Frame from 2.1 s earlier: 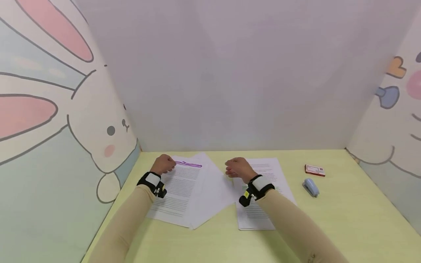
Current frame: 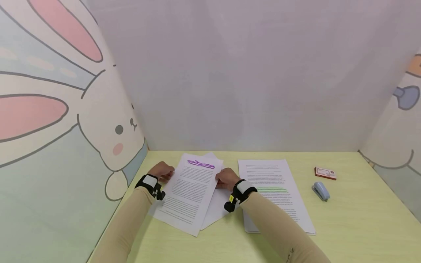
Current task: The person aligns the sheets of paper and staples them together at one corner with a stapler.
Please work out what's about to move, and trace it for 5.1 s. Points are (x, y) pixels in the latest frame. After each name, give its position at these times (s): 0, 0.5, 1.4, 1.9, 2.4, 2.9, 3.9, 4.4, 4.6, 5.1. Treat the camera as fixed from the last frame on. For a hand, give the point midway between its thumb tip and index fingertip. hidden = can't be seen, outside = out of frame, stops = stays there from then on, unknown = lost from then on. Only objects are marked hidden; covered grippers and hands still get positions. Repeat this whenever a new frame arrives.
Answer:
printed sheet with purple marking: (189, 191) (195, 189) (218, 180) (241, 180) (258, 185) (267, 189) (270, 192) stops
left hand: (176, 172) (180, 172) (202, 162) (221, 164) (235, 171) (242, 176) (244, 181) stops
right hand: (218, 177) (222, 175) (248, 163) (270, 161) (283, 165) (289, 168) (291, 171) stops

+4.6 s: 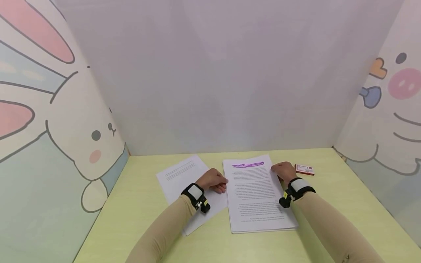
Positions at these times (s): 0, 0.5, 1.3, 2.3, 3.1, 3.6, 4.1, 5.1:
left hand: (229, 183) (229, 183) (229, 184) (228, 183) (228, 182) (201, 173) (166, 184) (166, 181)
right hand: (274, 170) (274, 169) (275, 170) (270, 175) (269, 175) (258, 164) (227, 162) (215, 173)

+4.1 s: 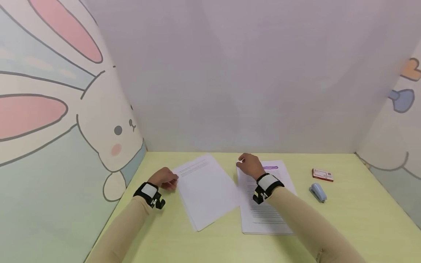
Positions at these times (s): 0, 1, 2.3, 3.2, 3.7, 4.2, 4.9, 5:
mostly blank white sheet: (207, 190) (205, 189) (203, 187) (220, 180) (243, 179) (260, 185) (270, 191) (271, 192)
left hand: (180, 180) (180, 178) (182, 172) (198, 165) (217, 164) (236, 167) (244, 175) (245, 175)
right hand: (241, 162) (228, 172) (228, 174) (244, 168) (267, 168) (284, 172) (294, 178) (295, 179)

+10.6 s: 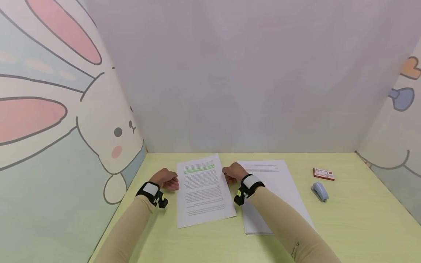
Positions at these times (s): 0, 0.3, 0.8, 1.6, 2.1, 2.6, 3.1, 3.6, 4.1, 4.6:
printed sheet with green highlight: (203, 189) (203, 190) (200, 182) (219, 173) (239, 175) (256, 184) (265, 189) (270, 193) stops
left hand: (180, 179) (180, 179) (180, 172) (199, 163) (217, 163) (233, 170) (241, 176) (245, 180) stops
right hand: (226, 174) (225, 176) (224, 172) (243, 163) (264, 166) (281, 174) (290, 178) (296, 181) stops

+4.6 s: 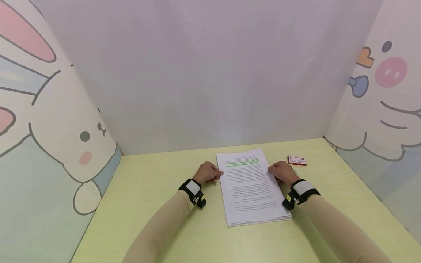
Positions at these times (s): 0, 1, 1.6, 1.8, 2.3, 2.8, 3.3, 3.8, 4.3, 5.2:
printed sheet with green highlight: (250, 186) (250, 187) (249, 187) (249, 187) (249, 187) (249, 187) (248, 187) (249, 187) (247, 184) (240, 184)
stack of printed papers: (250, 187) (250, 187) (250, 187) (250, 187) (248, 187) (249, 187) (248, 187) (249, 187) (247, 184) (240, 183)
left hand: (223, 174) (222, 174) (220, 171) (220, 171) (219, 170) (219, 171) (219, 170) (219, 170) (218, 170) (215, 171)
right hand: (271, 172) (273, 173) (273, 173) (273, 172) (273, 173) (272, 173) (272, 171) (268, 171) (265, 169) (260, 168)

